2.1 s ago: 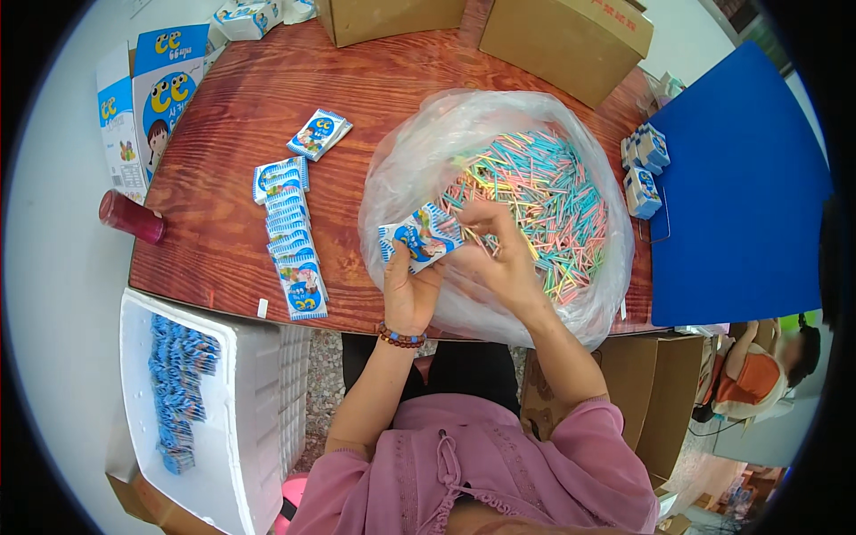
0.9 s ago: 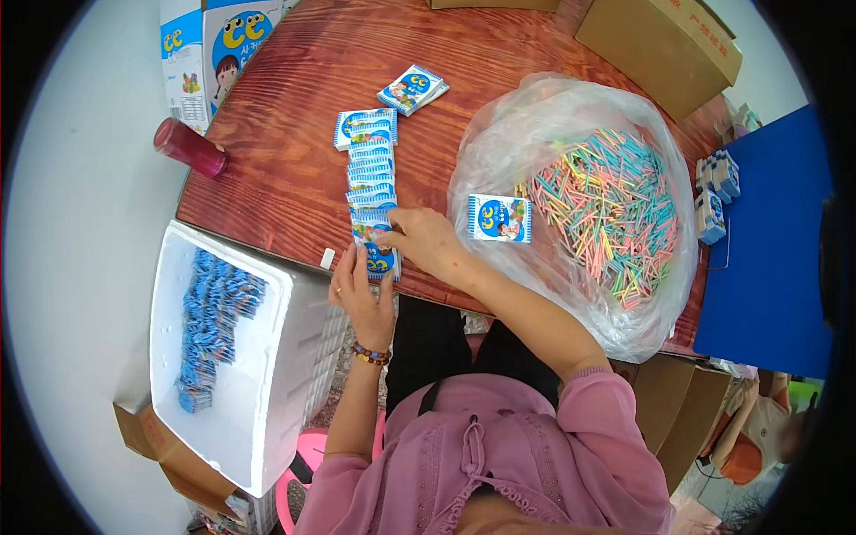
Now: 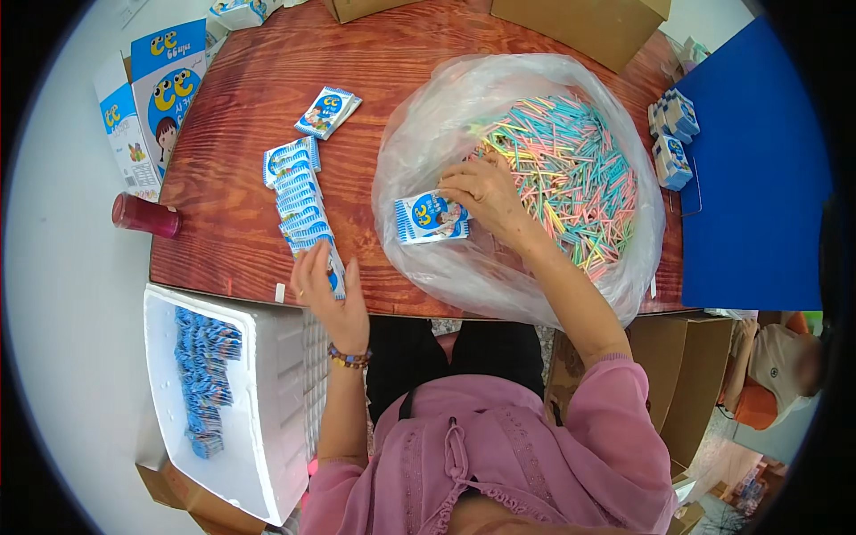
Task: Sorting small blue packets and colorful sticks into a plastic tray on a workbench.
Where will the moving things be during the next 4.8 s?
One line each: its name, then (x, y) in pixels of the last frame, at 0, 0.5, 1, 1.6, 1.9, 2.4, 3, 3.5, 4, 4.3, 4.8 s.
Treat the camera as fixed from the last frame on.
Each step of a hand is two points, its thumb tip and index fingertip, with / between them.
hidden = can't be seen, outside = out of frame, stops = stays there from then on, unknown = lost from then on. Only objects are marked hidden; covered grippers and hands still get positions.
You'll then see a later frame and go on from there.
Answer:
blue and white candy packet: (432, 214) (458, 223) (464, 235) (474, 225) (481, 237) (473, 237) (463, 236) (469, 235) (484, 210) (480, 211) (474, 214)
small bunch of colorful sticks: hidden hidden hidden hidden hidden hidden hidden (569, 119) (581, 131) (565, 167) (522, 183)
left hand: (351, 265)/(322, 242) (439, 215)/(437, 205) (445, 223)/(444, 215) (434, 220)/(441, 220) (443, 224)/(456, 221) (433, 230)/(446, 228) (426, 230)/(437, 228) (432, 230)/(443, 229) (446, 209)/(458, 209) (443, 210)/(455, 206) (439, 208)/(454, 201)
right hand: (449, 194)/(450, 193) (473, 210)/(470, 209) (483, 217)/(479, 219) (497, 247)/(496, 222) (487, 267)/(478, 244) (565, 132)/(561, 122) (556, 128)/(558, 121) (566, 120)/(564, 120) (582, 126)/(575, 118) (572, 160)/(556, 152) (523, 187)/(502, 166)

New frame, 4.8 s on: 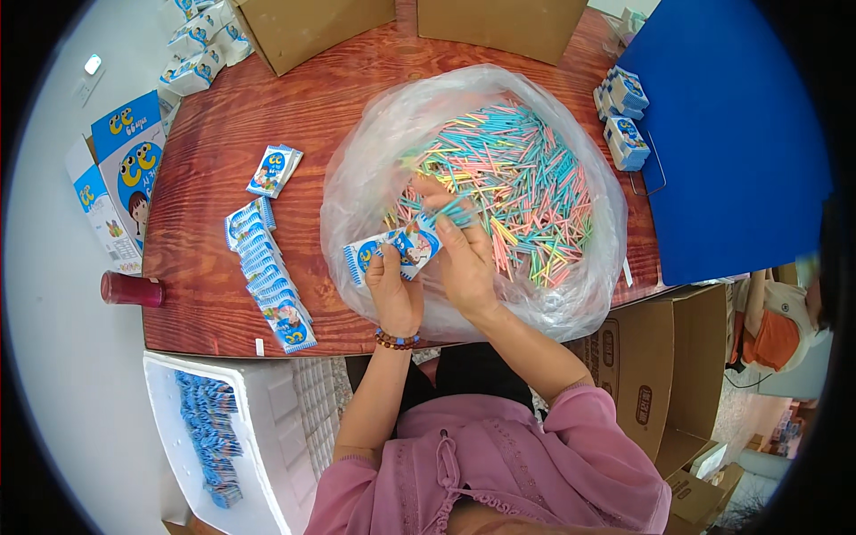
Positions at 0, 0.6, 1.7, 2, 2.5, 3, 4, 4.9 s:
blue and white candy packet: (415, 247) (402, 220) (296, 327) stops
blue and white candy packet: (369, 257) (369, 257) (369, 257) (369, 257) (378, 252) (390, 248) (403, 258) (402, 264)
left hand: (383, 247)/(396, 237) (379, 236)/(386, 221) (305, 349)/(287, 344) (307, 348)/(284, 342) (348, 297)/(332, 282) (383, 248)/(381, 238) (372, 255)/(385, 250) (369, 263)/(380, 259)
right hand: (449, 214)/(426, 198) (463, 193)/(444, 181) (298, 306)/(307, 304) (382, 247)/(383, 230) (395, 232)/(392, 226) (410, 234)/(406, 231) (449, 245)/(444, 244) (475, 158)/(479, 147)

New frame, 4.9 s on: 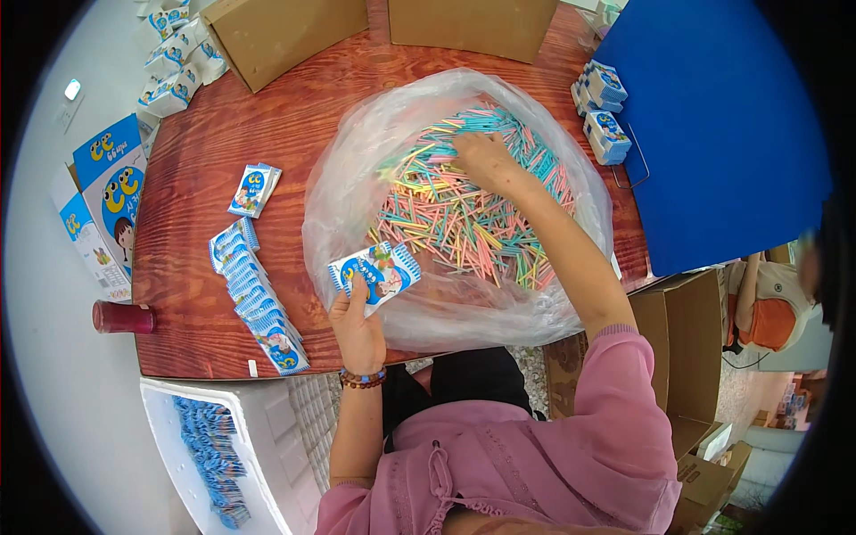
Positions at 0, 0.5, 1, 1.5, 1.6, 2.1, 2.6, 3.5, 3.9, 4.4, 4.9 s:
blue and white candy packet: (387, 277) (393, 276) (395, 276) (393, 276) (396, 277) (416, 243) (410, 254) (437, 223) (412, 218) (295, 303) (277, 347)
small bunch of colorful sticks: hidden hidden (483, 140) (488, 139) (503, 129) (477, 188) (458, 209) hidden hidden hidden hidden
left hand: (353, 278)/(364, 273) (359, 276)/(369, 273) (363, 278)/(369, 271) (362, 278)/(369, 271) (362, 276)/(370, 268) (378, 249)/(396, 247) (377, 253)/(394, 248) (409, 225)/(423, 205) (397, 229)/(403, 212) (307, 313)/(297, 300) (316, 334)/(251, 338)
right hand: (454, 163)/(458, 151) (466, 148)/(475, 148) (473, 143)/(466, 148) (478, 139)/(477, 142) (494, 126)/(487, 132) (488, 173)/(467, 176) (481, 189)/(456, 191) (472, 186)/(441, 175) (495, 185)/(470, 184) (337, 279)/(331, 286) (294, 319)/(296, 315)

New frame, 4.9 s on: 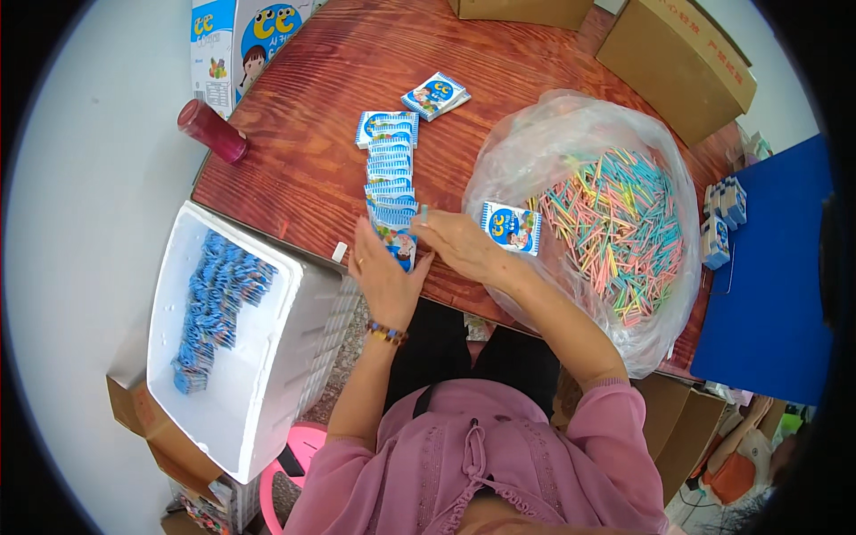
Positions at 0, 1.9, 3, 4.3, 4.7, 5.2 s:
batch of overlapping blue packets: (391, 198) (315, 236) (214, 357) stops
left hand: (424, 256)/(362, 222) (341, 256)/(284, 241) (234, 369)/(208, 357) (233, 378)/(224, 382) (230, 382)/(226, 380) (221, 300)/(214, 290)
right hand: (428, 230)/(423, 228) (313, 271)/(304, 206) (223, 362)/(217, 342) (240, 362)/(242, 359) (241, 377)/(241, 371) (482, 227)/(485, 218)

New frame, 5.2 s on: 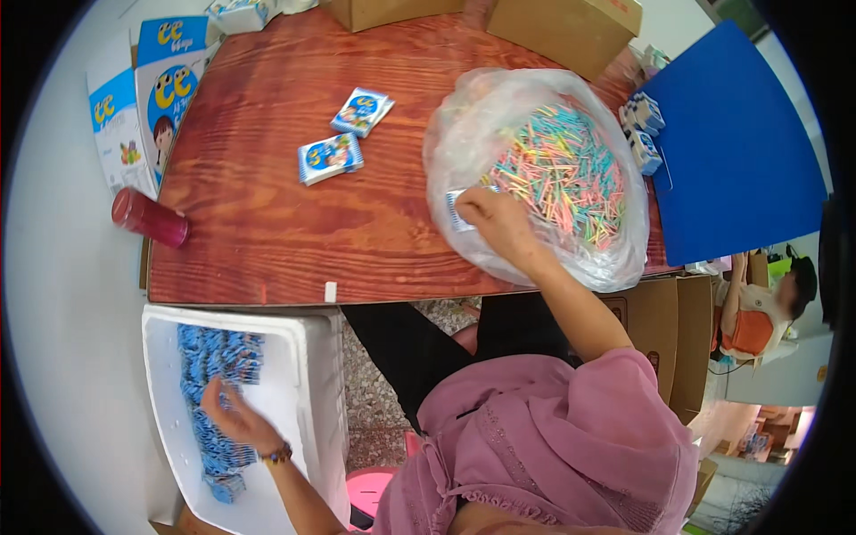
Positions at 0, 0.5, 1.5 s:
blue and white candy packet: (460, 210) (460, 210) (493, 198)
left hand: (232, 387)/(219, 380) (457, 203)/(449, 184) (458, 181)/(449, 173)
right hand: (458, 213)/(457, 205) (487, 202)/(489, 188) (502, 170)/(498, 167)

